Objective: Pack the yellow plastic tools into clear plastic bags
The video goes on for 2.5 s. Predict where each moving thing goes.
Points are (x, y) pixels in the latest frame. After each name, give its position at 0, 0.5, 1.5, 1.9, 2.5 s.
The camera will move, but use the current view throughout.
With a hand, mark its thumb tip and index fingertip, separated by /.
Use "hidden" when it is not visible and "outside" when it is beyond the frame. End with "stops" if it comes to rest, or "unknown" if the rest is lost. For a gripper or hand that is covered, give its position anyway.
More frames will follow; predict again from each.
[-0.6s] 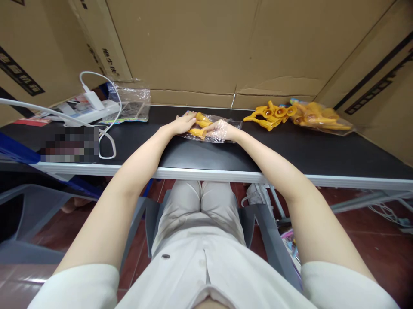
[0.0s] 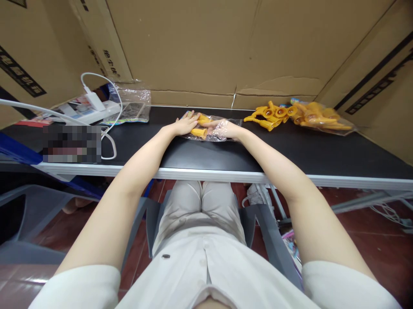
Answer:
yellow plastic tool: (259, 121) (258, 119) (224, 119) (213, 122) (206, 127)
left hand: (198, 121)/(199, 114) (191, 119)/(191, 111) (194, 117)/(193, 112) unknown
right hand: (208, 135)/(200, 127) (253, 116)/(256, 114) (233, 121)/(227, 119) (218, 127)/(216, 125) (213, 132)/(214, 126)

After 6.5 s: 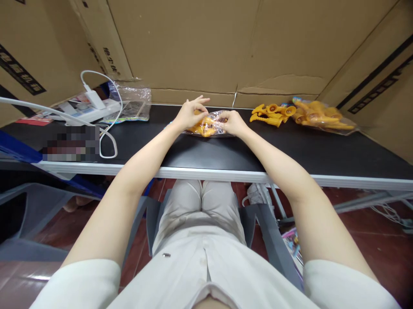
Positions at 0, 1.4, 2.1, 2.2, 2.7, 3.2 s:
clear plastic bag with colorful header: (206, 125) (206, 135) (205, 133) (205, 134) (206, 138) (205, 139)
left hand: (206, 116)/(206, 116) (193, 109)/(191, 112) (190, 116)/(189, 114) (191, 117)/(190, 114) (187, 123)/(189, 118) (192, 118)/(193, 117)

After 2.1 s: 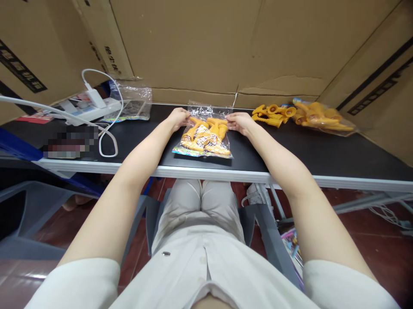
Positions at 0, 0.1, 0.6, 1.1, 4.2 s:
clear plastic bag with colorful header: (205, 133) (205, 134) (206, 137) (206, 139) (327, 111)
left hand: (191, 115)/(190, 114) (192, 116)/(191, 113) (187, 123)/(190, 118) (193, 117)/(194, 116) (159, 114)/(146, 113)
right hand: (226, 120)/(226, 117) (226, 120)/(226, 116) (228, 125)/(227, 121) (218, 121)/(227, 120) (262, 116)/(266, 114)

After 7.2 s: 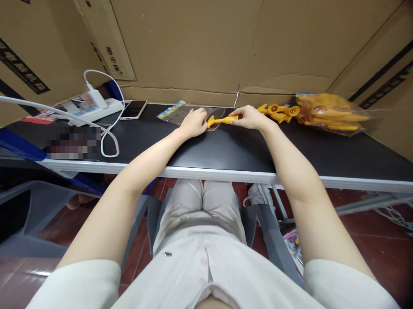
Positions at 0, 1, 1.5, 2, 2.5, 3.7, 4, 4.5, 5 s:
clear plastic bag with colorful header: (190, 116) (211, 119) (217, 119) (217, 119) (216, 120) (216, 121) (216, 121) (215, 122) (207, 118)
yellow plastic tool: (223, 120) (210, 122) (206, 121) (207, 119) (209, 117) (200, 123) (201, 124) (201, 125) (196, 124)
left hand: (204, 123)/(206, 124) (178, 105)/(183, 110) unknown
right hand: (226, 125)/(227, 119) (217, 128)/(218, 126) (209, 127)/(212, 124) (209, 124)/(212, 121) (216, 124)/(218, 123) (210, 131)/(209, 123) (209, 130)/(208, 125) (213, 129)/(213, 126) (270, 110)/(272, 105)

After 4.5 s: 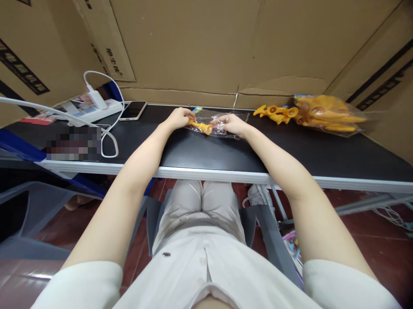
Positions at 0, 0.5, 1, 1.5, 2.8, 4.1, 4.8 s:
clear plastic bag with colorful header: (214, 123) (207, 119) (208, 119) (206, 119) (209, 124) (213, 123) (213, 123)
yellow plastic tool: (277, 117) (275, 112) (272, 112) (266, 111) (217, 122) hidden (206, 116)
left hand: (188, 123)/(196, 119) (185, 119)/(189, 117) (185, 119)/(190, 117) (184, 119)/(187, 117) (188, 119)/(190, 118) (193, 119)/(195, 122) (193, 119)/(194, 121)
right hand: (212, 130)/(212, 127) (269, 111)/(271, 107) (269, 116)/(274, 107) (266, 116)/(267, 110) (218, 116)/(225, 120) unknown

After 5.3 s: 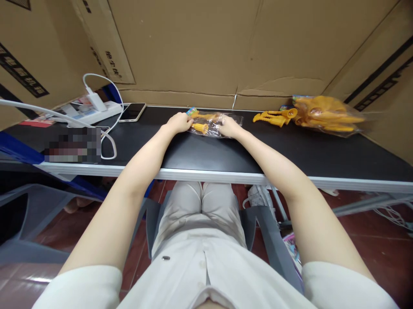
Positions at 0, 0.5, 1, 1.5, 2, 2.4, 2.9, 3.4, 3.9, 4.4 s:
clear plastic bag with colorful header: (212, 124) (202, 119) (200, 120) (195, 121) (206, 126) stops
yellow plastic tool: (204, 117) (195, 115) (195, 115) (195, 115) (195, 115) (195, 115) hidden hidden hidden hidden
yellow plastic tool: (269, 119) (265, 117) (239, 122) (230, 114) (223, 123) (219, 120) (216, 121) (207, 122) (202, 122) (201, 121)
left hand: (192, 121)/(189, 125) (182, 119)/(180, 121) (180, 116)/(177, 119) (188, 116)/(190, 112) (196, 124)/(198, 115) (197, 122)/(200, 122) (197, 121)/(199, 123) (186, 108)/(188, 112) (187, 108)/(191, 110) (194, 112)/(197, 110)
right hand: (213, 125)/(209, 125) (265, 118)/(269, 116) (242, 125)/(239, 122) (233, 118)/(233, 115) (229, 126)/(230, 124) (226, 122)/(225, 122) (226, 123)/(225, 122) (222, 124)/(221, 125) (220, 124)/(217, 123) (266, 112)/(271, 100)

